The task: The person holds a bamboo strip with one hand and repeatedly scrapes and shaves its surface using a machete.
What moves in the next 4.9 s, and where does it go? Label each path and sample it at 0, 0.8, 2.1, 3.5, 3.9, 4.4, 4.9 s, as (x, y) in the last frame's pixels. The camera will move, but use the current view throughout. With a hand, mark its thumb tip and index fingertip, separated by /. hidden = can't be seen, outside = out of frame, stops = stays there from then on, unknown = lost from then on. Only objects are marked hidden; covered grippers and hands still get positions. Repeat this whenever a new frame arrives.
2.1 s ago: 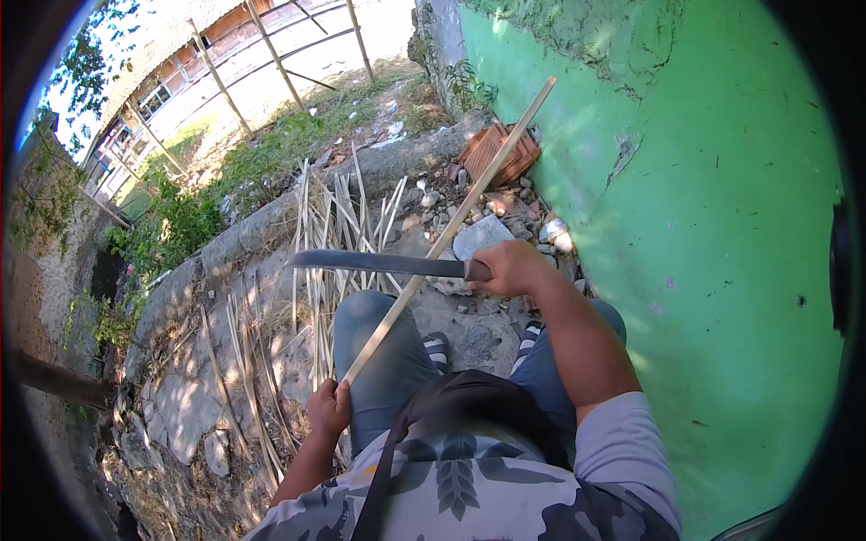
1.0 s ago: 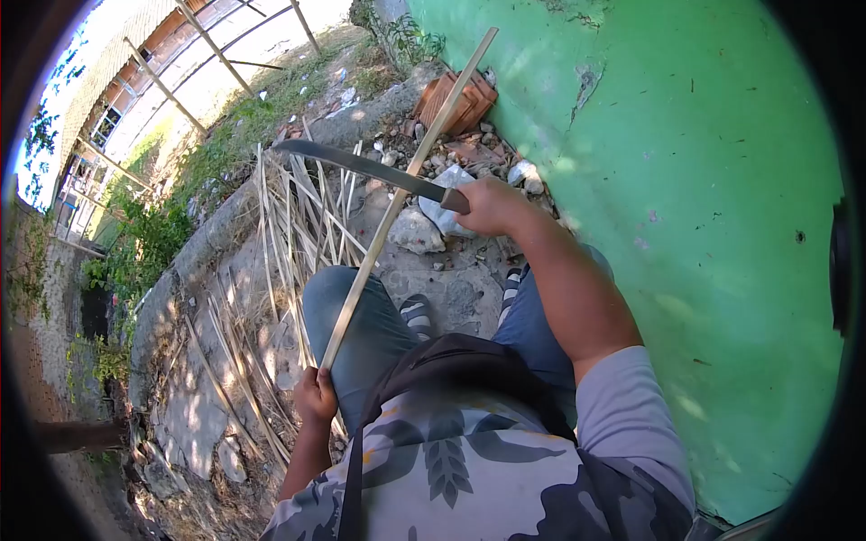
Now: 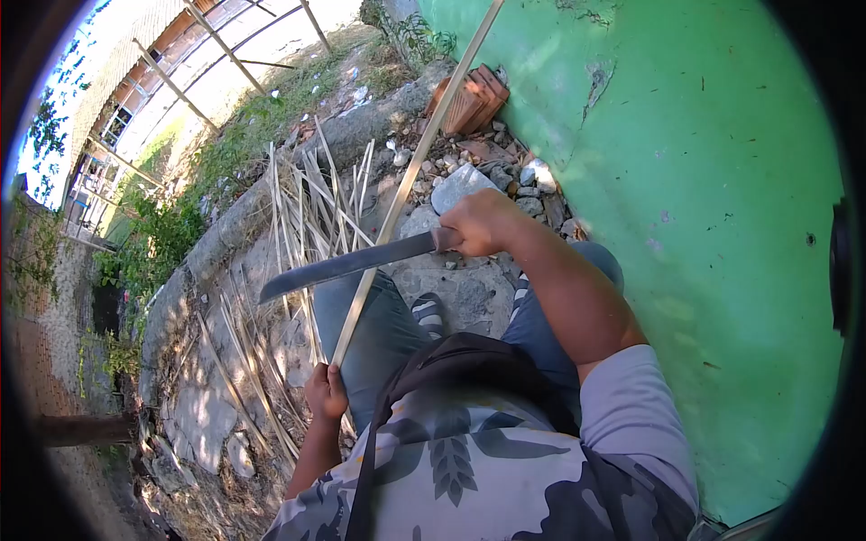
machete: (363, 260) (361, 240) (367, 226) (390, 170) (367, 211) (370, 214) (383, 187)
long bamboo strip: (410, 176) (407, 188) (413, 192) stops
right hand: (457, 246)/(457, 234) (465, 237)/(465, 230) (459, 249)/(459, 237) (465, 225)/(471, 212) (461, 234)/(464, 221) (456, 246)/(459, 233) (464, 229)/(470, 215)

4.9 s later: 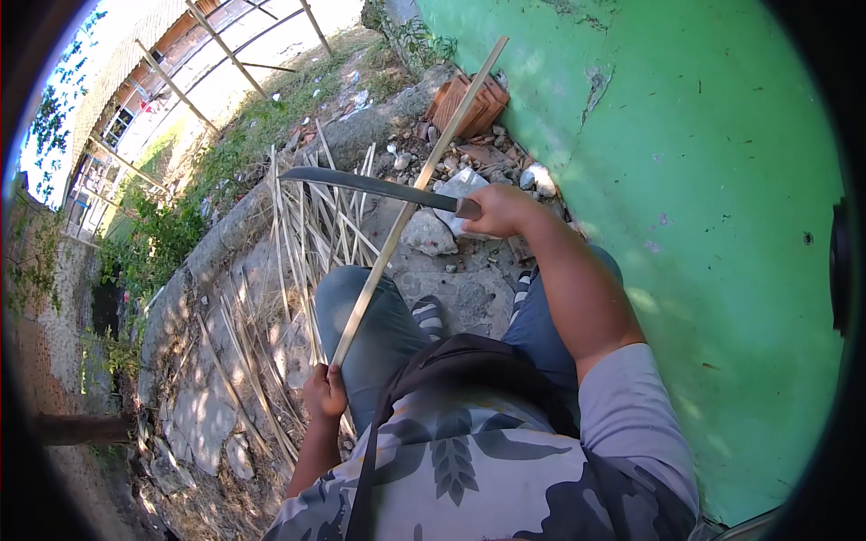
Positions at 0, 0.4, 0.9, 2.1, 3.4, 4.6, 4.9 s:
machete: (384, 189) (366, 219) (378, 196) (359, 236) (398, 178) (368, 232) (395, 187)
long bamboo strip: (413, 199) (412, 189) (412, 197) (412, 180) (412, 216) (415, 201) (414, 216)
right hand: (465, 231)/(470, 217) (456, 252)/(458, 236) (462, 235)/(469, 223) (455, 248)/(458, 235) (469, 228)/(474, 215) (458, 252)/(457, 238) (466, 236)/(470, 223)

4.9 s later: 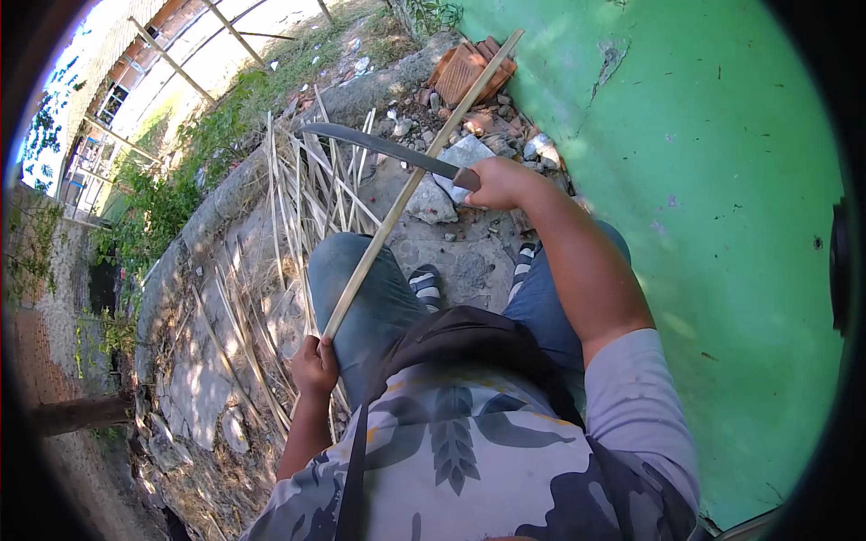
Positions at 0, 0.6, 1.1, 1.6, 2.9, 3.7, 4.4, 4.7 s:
machete: (395, 150) (384, 161) (371, 193) (388, 154) (372, 186) (364, 195) (374, 182) (377, 168)
long bamboo strip: (414, 181) (416, 171) (414, 172) (415, 177) (414, 164) (417, 165) (416, 175) (413, 173)
right hand: (469, 204)/(473, 190) (469, 205)/(472, 190) (463, 227)/(463, 213) (468, 205)/(473, 192) (463, 222)/(464, 207) (461, 225)/(460, 210) (465, 219)/(466, 206) (463, 208)/(465, 195)

